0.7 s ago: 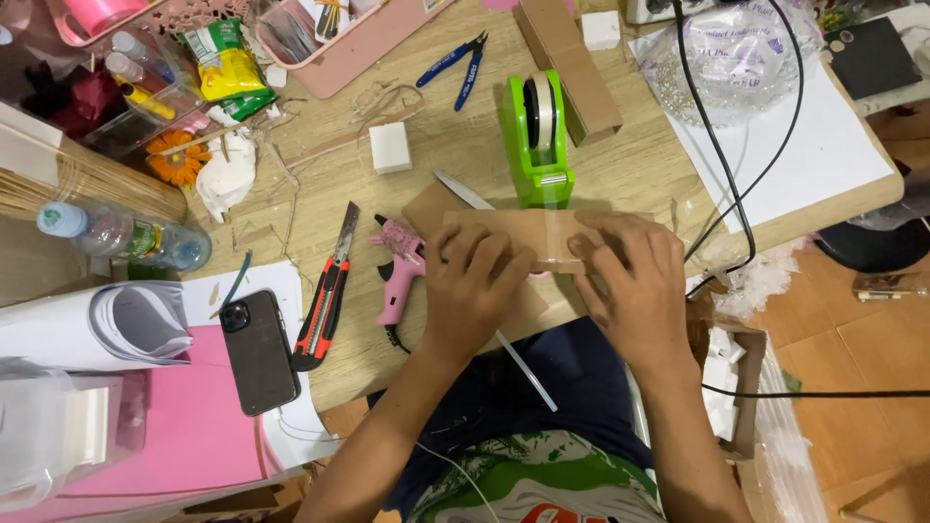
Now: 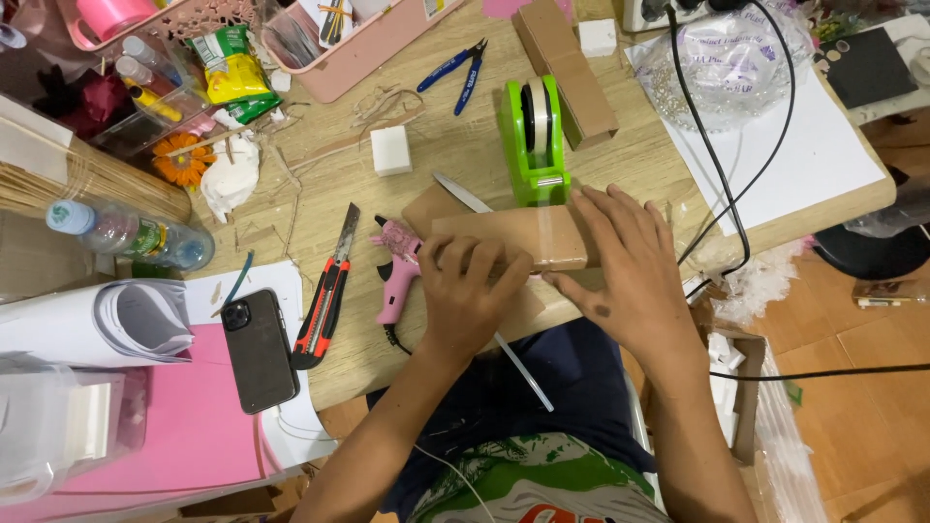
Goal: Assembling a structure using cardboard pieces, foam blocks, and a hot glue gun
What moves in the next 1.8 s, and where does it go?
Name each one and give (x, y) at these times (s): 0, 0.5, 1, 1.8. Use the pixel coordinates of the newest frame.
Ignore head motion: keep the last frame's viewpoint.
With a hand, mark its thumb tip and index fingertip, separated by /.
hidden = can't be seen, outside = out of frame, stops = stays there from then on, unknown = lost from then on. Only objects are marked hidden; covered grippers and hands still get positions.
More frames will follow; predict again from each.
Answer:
folded brown cardboard sleeve with clear tape: (539, 238) (536, 238) (527, 232) (515, 279)
left hand: (498, 241)/(521, 263) (515, 276)/(505, 209) (509, 261)/(510, 208) (483, 287)/(492, 270)
right hand: (547, 280)/(569, 195) (550, 276)/(572, 200) (550, 194)/(561, 200) (548, 269)/(587, 256)

